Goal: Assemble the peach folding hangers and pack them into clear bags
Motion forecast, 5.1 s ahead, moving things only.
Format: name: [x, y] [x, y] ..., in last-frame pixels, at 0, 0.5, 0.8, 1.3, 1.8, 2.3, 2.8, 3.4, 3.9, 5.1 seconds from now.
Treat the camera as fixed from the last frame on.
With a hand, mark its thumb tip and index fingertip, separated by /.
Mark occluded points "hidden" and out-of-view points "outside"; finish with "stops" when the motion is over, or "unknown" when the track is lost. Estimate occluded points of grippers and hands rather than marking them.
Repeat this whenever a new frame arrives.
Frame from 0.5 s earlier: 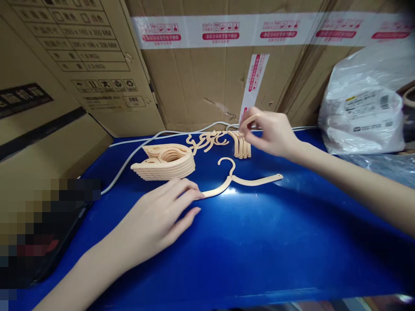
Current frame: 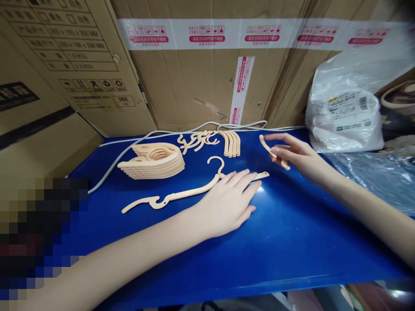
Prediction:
notched peach hanger end piece: [273, 152] [279, 153] [290, 146] [272, 171] stops
left hand: [254, 206]/[260, 184] [260, 185]/[262, 180] [258, 185]/[263, 181] [259, 185]/[261, 182] [262, 178]/[262, 179] [259, 178]/[263, 172] [259, 177]/[263, 171] [258, 177]/[263, 170] [258, 177]/[264, 166] [261, 176]/[264, 172]
right hand: [270, 151]/[264, 141] [275, 160]/[269, 156] [288, 155]/[276, 154] [273, 178]/[262, 178] [271, 179]/[268, 185] [266, 181]/[260, 180] [263, 179]/[260, 180] [262, 177]/[260, 180] [264, 177]/[266, 182] [264, 179]/[260, 176]

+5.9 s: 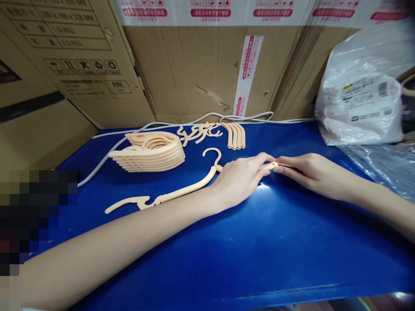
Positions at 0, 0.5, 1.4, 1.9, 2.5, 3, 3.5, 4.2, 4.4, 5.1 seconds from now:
peach folding hanger: [213, 170] [214, 170] [219, 169] [224, 172] [227, 176] [229, 177] [233, 174] [234, 186] [237, 187] [236, 190]
notched peach hanger end piece: [285, 165] [285, 165] [270, 160] [278, 173] [273, 174] [274, 175] [276, 175] [281, 180] [281, 179] [278, 174]
left hand: [272, 169]/[278, 163] [273, 170]/[277, 168] [267, 178]/[270, 176] [275, 185]/[267, 176] [276, 186]/[261, 169] [277, 184]/[261, 171] [246, 198]/[236, 188] [189, 215]/[176, 210] [205, 224]/[192, 215] [194, 215]/[208, 207]
right hand: [275, 171]/[273, 176] [278, 173]/[274, 171] [280, 175]/[269, 172] [284, 181]/[270, 169] [279, 188]/[261, 161] [282, 188]/[262, 165] [283, 187]/[262, 164] [278, 192]/[266, 177] [275, 192]/[264, 176] [273, 188]/[263, 174]

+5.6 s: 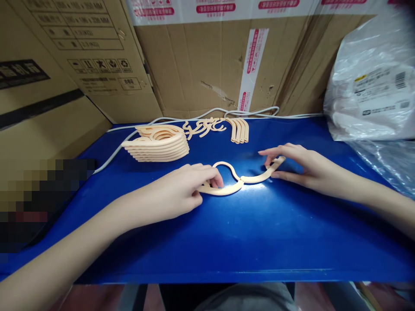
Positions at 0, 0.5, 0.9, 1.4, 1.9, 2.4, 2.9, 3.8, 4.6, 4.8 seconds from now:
peach folding hanger: [239, 182] [235, 181] [235, 176] [236, 179] [229, 183] [223, 181] [201, 174] [204, 169] [154, 127] [154, 127]
notched peach hanger end piece: [274, 163] [264, 165] [243, 159] [228, 168] [224, 173] [218, 170] [196, 162] [201, 156] hidden hidden
left hand: [192, 192]/[219, 192] [193, 166]/[204, 167] [210, 174]/[214, 169] [219, 185]/[220, 172] [227, 202]/[228, 168] [211, 197]/[222, 167] [188, 190]/[201, 159] [189, 186]/[203, 152] [148, 140]/[159, 121] [147, 140]/[158, 121]
right hand: [271, 176]/[258, 158] [267, 181]/[253, 164] [264, 188]/[249, 165] [261, 198]/[243, 173] [261, 190]/[244, 167] [266, 182]/[250, 162] [255, 175]/[246, 173] [228, 155]/[227, 171] [233, 178]/[223, 164] unknown

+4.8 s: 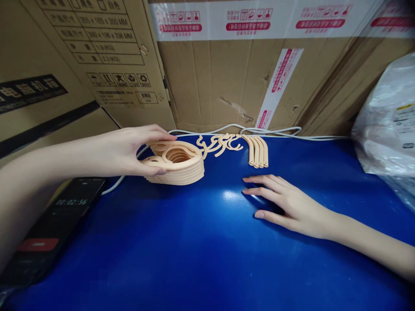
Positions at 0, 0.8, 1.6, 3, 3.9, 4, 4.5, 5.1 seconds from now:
curved peach hanger arm: [261, 150] [261, 150] [261, 150] [261, 150] [261, 150] [261, 150] [263, 150] [289, 171]
curved peach hanger arm: [265, 149] [265, 149] [265, 149] [265, 149] [265, 149] [265, 149] [268, 149] [293, 168]
left hand: [166, 168]/[176, 143] [167, 169]/[179, 144] [157, 148]/[161, 144] [147, 133]/[154, 118] [241, 218]/[243, 191] [241, 218]/[243, 191] unknown

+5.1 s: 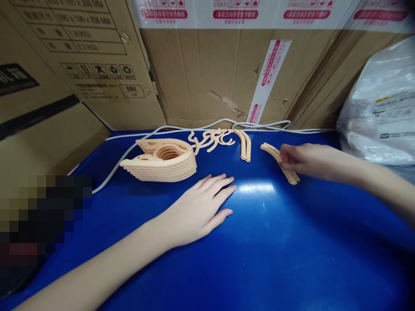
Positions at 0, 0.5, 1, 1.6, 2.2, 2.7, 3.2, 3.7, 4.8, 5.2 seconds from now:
curved peach hanger arm: [279, 163] [246, 223] [246, 223] [247, 223] [246, 223] [244, 222] [243, 222] [243, 222] [254, 228] [258, 204]
curved peach hanger arm: [283, 161] [247, 217] [245, 215] [245, 216] [244, 216] [242, 214] [248, 215] stops
notched peach hanger end piece: [214, 143] [214, 143] [214, 143] [218, 150] [224, 168] stops
peach hanger hook: hidden [225, 133] hidden hidden [222, 137] [235, 146] [229, 197] [229, 195] [243, 173] [246, 167]
peach hanger hook: [225, 139] [225, 139] hidden hidden hidden [228, 143] [231, 145] stops
left hand: [232, 212]/[237, 189] [236, 226]/[241, 216] [233, 223]/[239, 218] [233, 225]/[238, 219] [233, 224]/[241, 217] [233, 223]/[243, 212] [231, 191]/[229, 204] [230, 193]/[225, 208] [232, 223]/[227, 221] [232, 193]/[225, 191]
right hand: [281, 164]/[288, 165] [255, 230]/[262, 228] [228, 158]/[221, 150] [223, 155]/[214, 156] [225, 149]/[218, 146] [232, 148]/[226, 146] [239, 199]/[240, 197] [237, 188]/[238, 190] [237, 187]/[243, 178] [239, 179]/[238, 161]

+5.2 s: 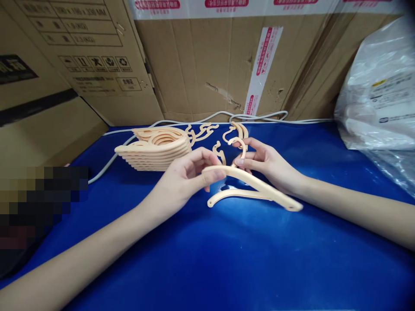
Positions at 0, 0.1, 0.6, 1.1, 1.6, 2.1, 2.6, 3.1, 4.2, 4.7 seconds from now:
curved peach hanger arm: [252, 181] [229, 179] [187, 188] [189, 187] [197, 178] [203, 177] [201, 176] [198, 175] [197, 176] [190, 188]
peach hanger hook: [241, 149] [240, 150] [242, 150] [242, 150] [243, 145] [242, 147] [242, 149] [242, 149] [241, 152] [226, 147]
left hand: [225, 172]/[218, 171] [220, 162]/[216, 164] [224, 195]/[209, 195] [219, 190]/[210, 189] [221, 176]/[216, 180] [226, 181]/[224, 176] [226, 181]/[226, 177] [225, 182]/[224, 175] [223, 181]/[220, 179] [221, 177]/[221, 176]
right hand: [233, 162]/[233, 146] [233, 162]/[233, 146] [234, 162]/[236, 147] [235, 163]/[234, 141] [237, 155]/[233, 136] [237, 159]/[233, 138] [235, 164]/[233, 141] [235, 162]/[234, 138] [237, 159]/[230, 139] [228, 194]/[223, 178]

